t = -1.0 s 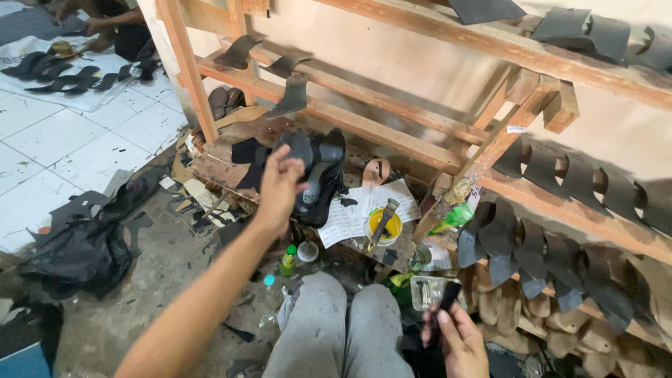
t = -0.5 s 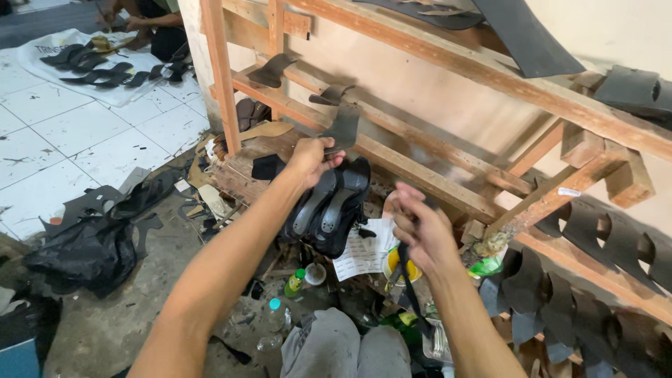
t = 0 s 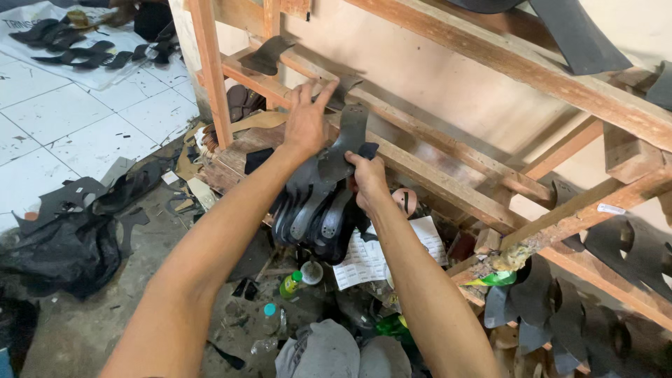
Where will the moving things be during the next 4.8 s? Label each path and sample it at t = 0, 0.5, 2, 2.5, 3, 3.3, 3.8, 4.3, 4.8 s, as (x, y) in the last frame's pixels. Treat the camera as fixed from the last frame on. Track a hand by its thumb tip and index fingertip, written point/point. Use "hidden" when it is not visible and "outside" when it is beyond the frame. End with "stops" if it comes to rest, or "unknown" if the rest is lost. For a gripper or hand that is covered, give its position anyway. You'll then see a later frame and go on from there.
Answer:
black pointed shoe sole: (345, 143) (356, 156) outside outside outside outside outside outside outside
long black strip: (363, 215) (367, 227) outside outside outside outside outside outside outside
black curved shoe sole: (341, 90) (357, 99) (354, 120) stops
left hand: (324, 122)/(336, 78) (335, 108)/(342, 106) outside/(363, 364) outside/(326, 377) outside outside outside outside/(378, 367) outside/(358, 364)
right hand: (346, 149)/(349, 156) (359, 163)/(357, 165) outside outside outside outside outside outside outside

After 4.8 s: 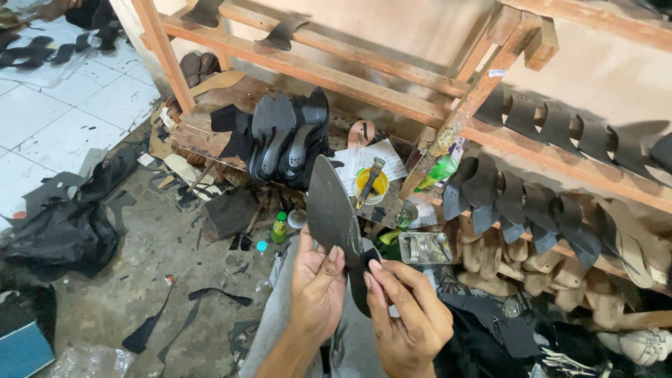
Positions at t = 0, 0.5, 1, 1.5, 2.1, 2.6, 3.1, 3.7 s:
black pointed shoe sole: (338, 231) (335, 233) (338, 249) (335, 274) (303, 254) (304, 239) (290, 224) (259, 223)
long black strip: (372, 262) (364, 268) (386, 282) (380, 284) (359, 272) (366, 270) (370, 268) (370, 277)
left hand: (336, 254)/(315, 214) (333, 261)/(311, 222) (345, 259)/(326, 228) (345, 258)/(371, 247) (297, 212)/(326, 222) (301, 208)/(333, 212) (301, 214)/(330, 228) (268, 212)/(304, 217)
right hand: (373, 275)/(380, 261) (367, 273)/(371, 256) (362, 270)/(371, 256) (358, 276)/(358, 258) (359, 282)/(353, 265) (352, 289)/(352, 257) (380, 287)/(375, 267) (378, 310)/(377, 287)

